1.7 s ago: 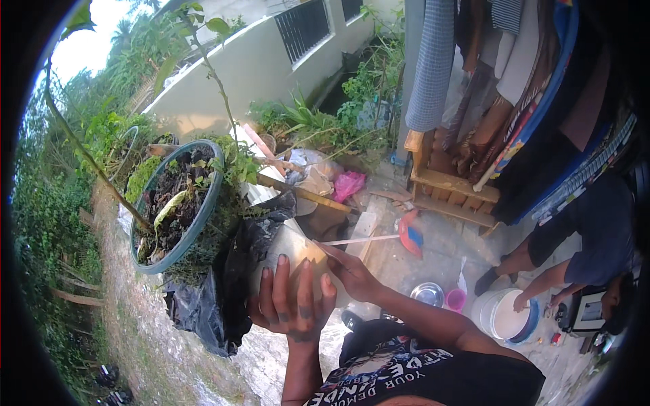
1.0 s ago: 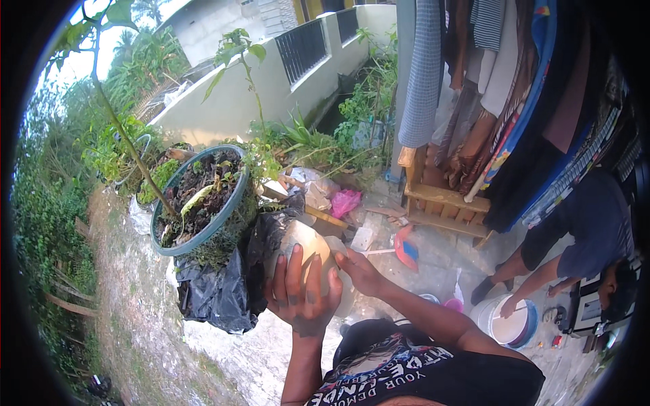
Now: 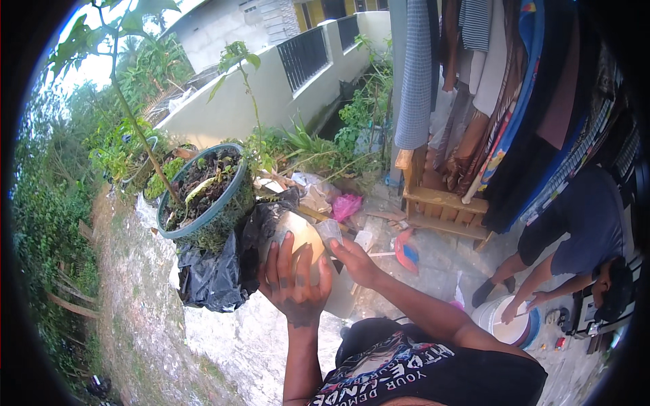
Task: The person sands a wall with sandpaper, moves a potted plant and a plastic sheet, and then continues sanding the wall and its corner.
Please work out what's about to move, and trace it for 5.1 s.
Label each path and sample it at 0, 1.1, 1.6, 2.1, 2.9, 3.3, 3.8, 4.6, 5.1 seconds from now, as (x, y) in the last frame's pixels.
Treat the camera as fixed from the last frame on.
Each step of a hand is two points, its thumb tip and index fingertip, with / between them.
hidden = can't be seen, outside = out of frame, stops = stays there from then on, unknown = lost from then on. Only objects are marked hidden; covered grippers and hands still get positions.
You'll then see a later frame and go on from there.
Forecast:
grey sandpaper piece: (329, 232) (327, 241) (327, 241) (324, 238) (326, 233) (318, 224) (315, 217) (331, 237) (296, 242)
right hand: (333, 241)/(318, 240) (331, 249)/(318, 251) (330, 250)/(319, 251) (327, 247)/(317, 249) (329, 241)/(315, 245) (323, 235)/(309, 239) (321, 227)/(305, 233) (332, 245)/(321, 254) (300, 242)/(286, 242)

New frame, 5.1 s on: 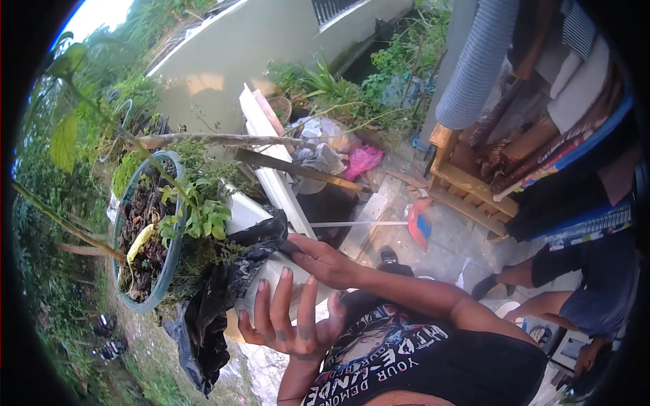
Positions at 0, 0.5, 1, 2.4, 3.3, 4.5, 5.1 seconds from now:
grey sandpaper piece: (289, 249) (245, 223) (282, 238) hidden (237, 219) (247, 222) hidden
left hand: (329, 295)/(308, 283) (286, 285)/(280, 280) (287, 286)/(281, 281) (313, 270)/(307, 258) (286, 276)/(277, 274) (301, 267)/(284, 270) (296, 306)/(264, 306)
right hand: (294, 254)/(279, 243) (260, 239)/(246, 225) (291, 244)/(287, 241) (273, 236)/(263, 229) (246, 230)/(232, 215) (261, 227)/(251, 216) (295, 234)/(287, 240)

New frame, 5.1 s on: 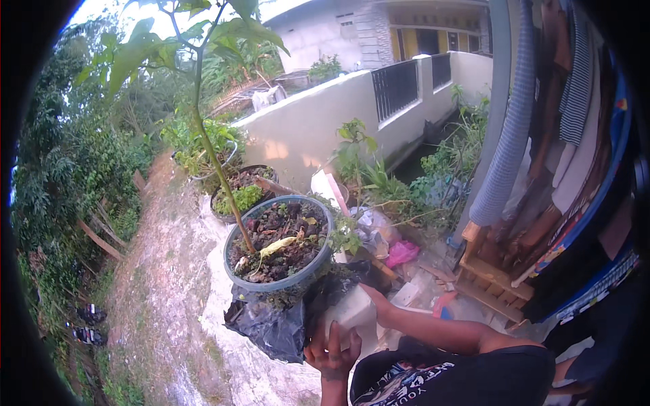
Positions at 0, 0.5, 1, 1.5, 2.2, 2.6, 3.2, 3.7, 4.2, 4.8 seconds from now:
grey sandpaper piece: hidden hidden (401, 307) hidden hidden hidden hidden hidden (376, 359) (369, 365)
left hand: (355, 330)/(334, 323) (352, 338)/(331, 316) (360, 342)/(347, 320) (356, 340)/(349, 321) (357, 350)/(355, 337) (356, 354)/(353, 339) (355, 355)/(354, 334) (353, 352)/(354, 338) (320, 316)/(320, 308) (312, 307)/(305, 292)
right hand: (355, 287)/(346, 291) (371, 297)/(357, 294) (386, 316)/(385, 308) (371, 327)/(387, 310) (369, 328)/(387, 314) (350, 338)/(376, 331) (342, 345)/(355, 333) (351, 343)/(376, 332) (367, 343)/(386, 337) (356, 331)/(367, 340)

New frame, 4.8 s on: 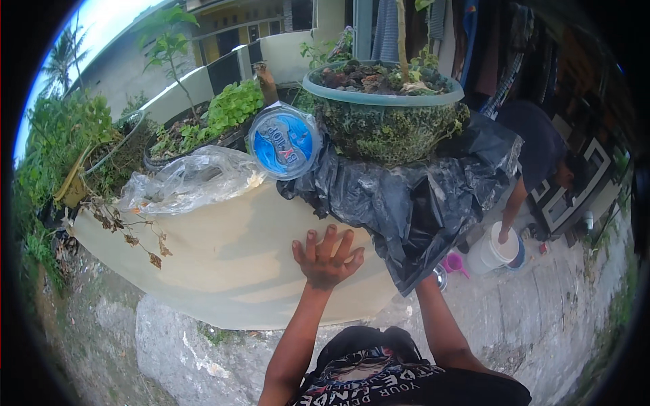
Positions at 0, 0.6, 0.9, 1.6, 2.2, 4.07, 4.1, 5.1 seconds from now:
grey sandpaper piece: (461, 229) (466, 234) (473, 227) (430, 253) (416, 268) (442, 258) (452, 256) (445, 239)
left hand: (359, 249)/(350, 230) (359, 248)/(351, 230) (359, 250)/(350, 232) (355, 246)/(347, 229) (328, 252)/(306, 236) (305, 262)/(290, 244) (305, 261)/(291, 244) (297, 264)/(278, 246)
right hand: (410, 233)/(435, 218) (427, 227)/(444, 207) (437, 218)/(444, 206) (417, 243)/(440, 223) (407, 261)/(426, 242) (423, 240)/(436, 227) (434, 243)/(447, 230) (426, 237)/(421, 230)

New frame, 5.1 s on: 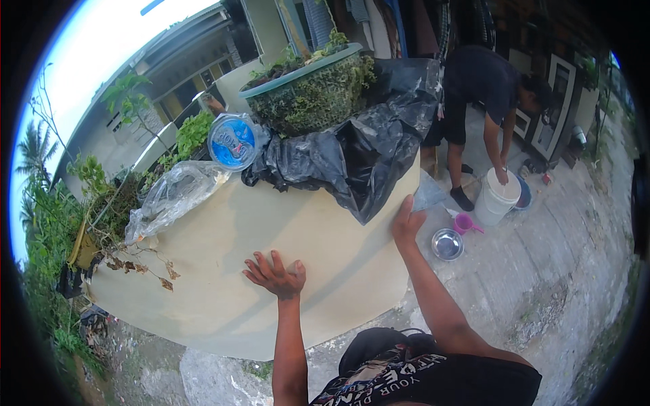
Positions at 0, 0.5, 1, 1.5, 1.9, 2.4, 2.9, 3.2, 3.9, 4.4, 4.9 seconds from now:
grey sandpaper piece: (428, 193) (444, 198) (411, 203) (410, 194) (429, 190) (425, 183) (384, 151) (384, 154) (386, 162) (353, 156) (343, 191)
left hand: (297, 262)/(272, 250) (287, 265)/(261, 256) (289, 273)/(258, 266) (332, 278)/(310, 267) (413, 195)/(403, 173) (400, 150)/(390, 134) (406, 146)/(389, 131) (406, 143)/(397, 131) (412, 151)/(396, 140) (420, 147)/(416, 139) (380, 128)/(372, 119)
right hand: (408, 197)/(403, 194) (434, 203)/(435, 194) (412, 215)/(411, 192) (409, 204)/(408, 178) (437, 195)/(424, 183) (433, 179)/(417, 177) (389, 146)/(375, 145) (385, 149)/(370, 153) (387, 158)/(366, 168) (371, 142)/(346, 171) (354, 179)/(351, 216)

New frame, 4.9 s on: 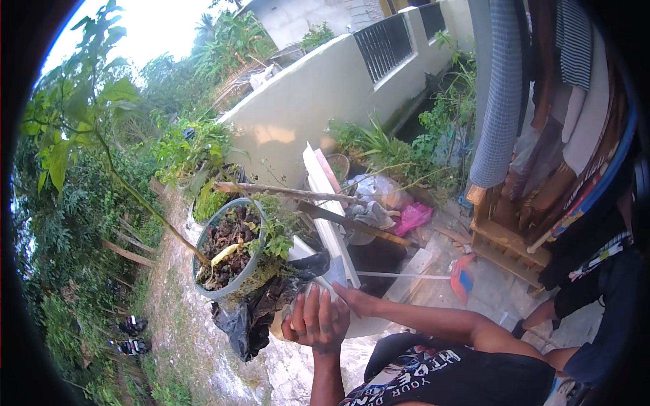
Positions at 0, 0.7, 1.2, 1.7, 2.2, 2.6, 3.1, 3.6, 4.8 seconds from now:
grey sandpaper piece: (335, 274) (348, 279) (345, 279) (336, 275) (327, 272) (329, 276) hidden hidden hidden
left hand: (337, 300)/(326, 293) (340, 298)/(330, 289) (340, 295)/(329, 287) (337, 295)/(329, 288) (338, 299)/(328, 292) (336, 299)/(328, 291) (364, 311)/(349, 293) (368, 310)/(354, 292) (372, 269)/(378, 264)
right hand: (332, 283)/(329, 288) (347, 286)/(333, 291) (344, 286)/(333, 282) (340, 282)/(329, 290) (331, 273)/(320, 286) (334, 279)/(325, 288) (353, 293)/(344, 278) (371, 277)/(358, 263) (355, 308)/(369, 284)

